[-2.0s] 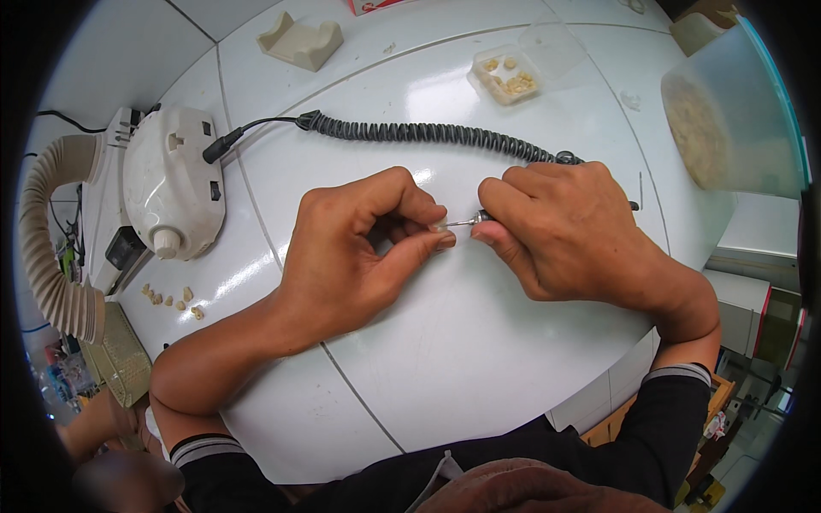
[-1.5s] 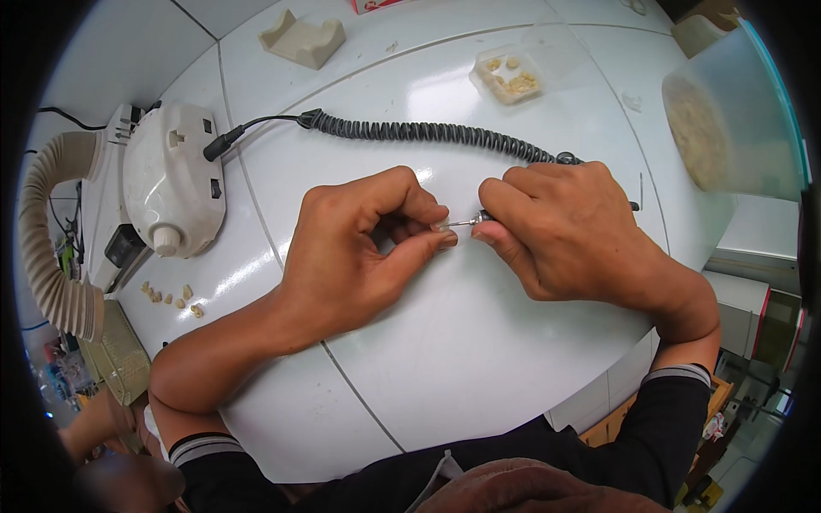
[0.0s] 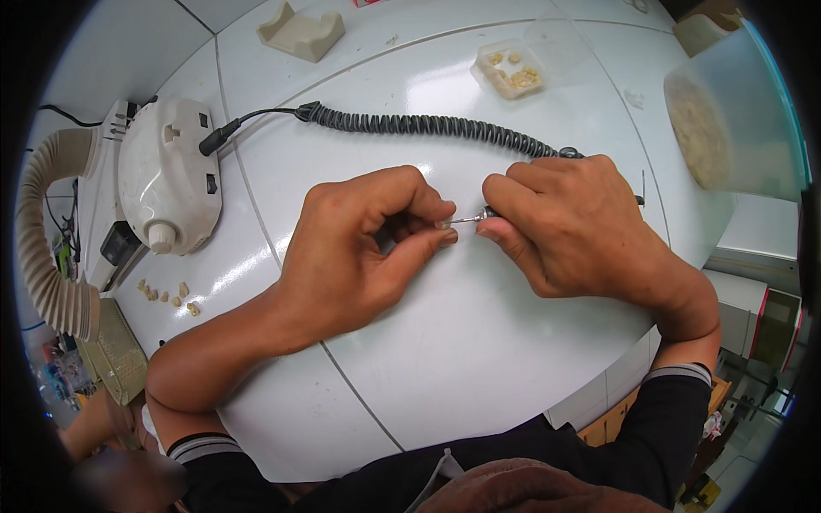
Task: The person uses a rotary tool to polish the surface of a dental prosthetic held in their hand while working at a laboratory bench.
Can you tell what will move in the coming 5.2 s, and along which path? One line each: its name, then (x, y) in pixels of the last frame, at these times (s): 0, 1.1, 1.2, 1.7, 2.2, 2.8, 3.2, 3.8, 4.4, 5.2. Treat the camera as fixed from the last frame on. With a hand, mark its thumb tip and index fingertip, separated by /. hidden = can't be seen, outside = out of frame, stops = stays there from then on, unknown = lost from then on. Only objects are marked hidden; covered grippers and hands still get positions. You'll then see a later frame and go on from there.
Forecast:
left hand: (439, 240)/(431, 220) (439, 238)/(431, 218) (440, 238)/(432, 219) (440, 235)/(431, 215) (439, 238)/(424, 223) (446, 248)/(419, 239) (453, 253)/(421, 237) (456, 246)/(429, 221) stops

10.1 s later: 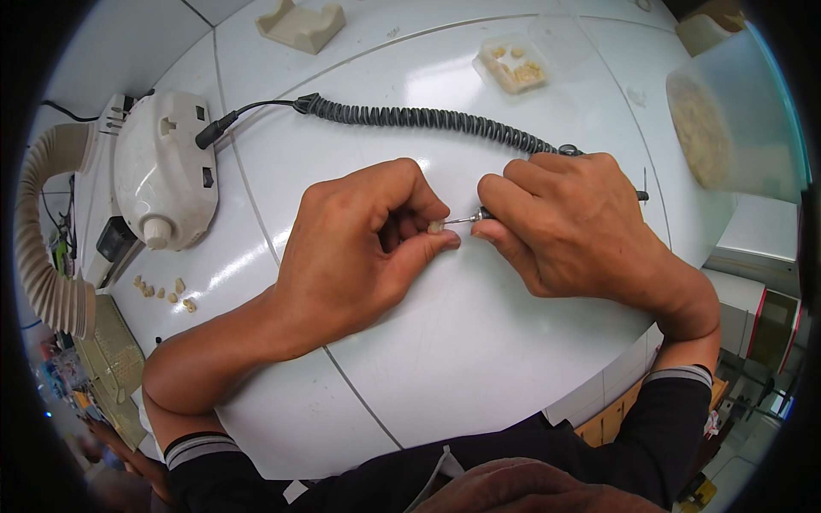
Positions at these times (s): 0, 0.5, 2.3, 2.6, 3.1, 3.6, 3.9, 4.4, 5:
rotary handpiece with coiled black cord: (484, 214) (481, 211) (471, 103) (478, 100) (489, 148) (485, 176) (493, 165) (503, 140) (499, 134)
small ivory dental crown: (436, 227) (434, 224) hidden hidden hidden (467, 183) stops
left hand: (447, 238)/(424, 223) (443, 239)/(420, 222) (378, 155)/(391, 143) (389, 157)/(405, 138) (409, 178)/(406, 161) (421, 213)/(421, 172) (448, 215)/(444, 159) (431, 184)/(426, 166) (453, 194)/(452, 172)
right hand: (479, 229)/(520, 212) (479, 225)/(516, 210) (473, 111)/(489, 114) (477, 114)/(492, 115) (490, 159)/(513, 161) (484, 190)/(514, 186) (489, 177)/(517, 177) (503, 149)/(521, 164) (501, 138)/(514, 157)

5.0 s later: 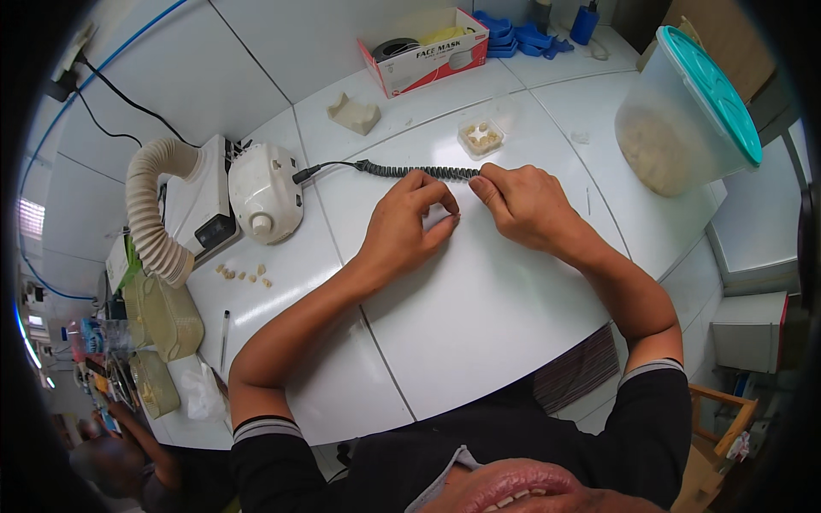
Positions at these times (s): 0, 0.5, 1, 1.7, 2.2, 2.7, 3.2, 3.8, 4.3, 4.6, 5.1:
rotary handpiece with coiled black cord: (476, 180) (461, 192) (462, 238) (456, 246) stops
small ivory dental crown: (457, 215) (402, 216) (423, 246) (428, 253) stops
left hand: (451, 220)/(450, 207) (404, 222)/(404, 205) (422, 258)/(419, 242) (422, 264)/(421, 249) (424, 264)/(421, 252) (424, 263)/(421, 252) (424, 266)/(419, 256) stops
right hand: (474, 181)/(490, 195) (458, 198)/(481, 207) (454, 248)/(479, 240) (449, 258)/(474, 245) stops

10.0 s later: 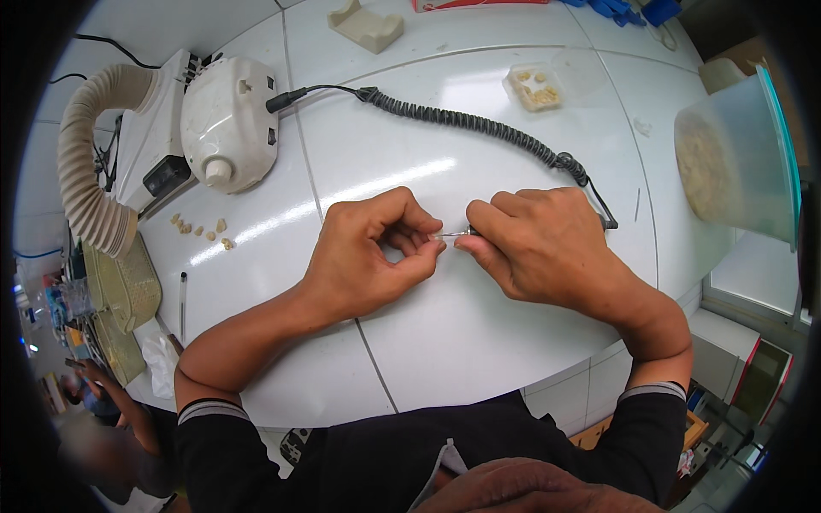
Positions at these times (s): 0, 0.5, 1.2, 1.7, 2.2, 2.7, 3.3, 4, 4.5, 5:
rotary handpiece with coiled black cord: (471, 231) (477, 229) (472, 232) (473, 233) (479, 230) (471, 233) (495, 187) (494, 190) (499, 192) (482, 222)
small ivory dental crown: (435, 237) (435, 237) (436, 239) (437, 240) (436, 239) (436, 241) (417, 217) (393, 186) (414, 207) (427, 223)
left hand: (434, 247)/(427, 234) (433, 246)/(425, 235) (435, 247)/(429, 236) (434, 249)/(430, 235) (433, 247)/(423, 236) (431, 251)/(430, 236) (384, 202)/(417, 182) (396, 199)/(405, 174) (415, 219)/(416, 196) (424, 233)/(422, 213)
right hand: (464, 238)/(498, 232) (468, 238)/(504, 232) (465, 241)/(500, 234) (466, 241)/(499, 233) (471, 239)/(504, 232) (465, 244)/(498, 233) (486, 195)/(517, 198) (487, 199)/(520, 202) (488, 202)/(517, 202) (477, 235)/(502, 225)

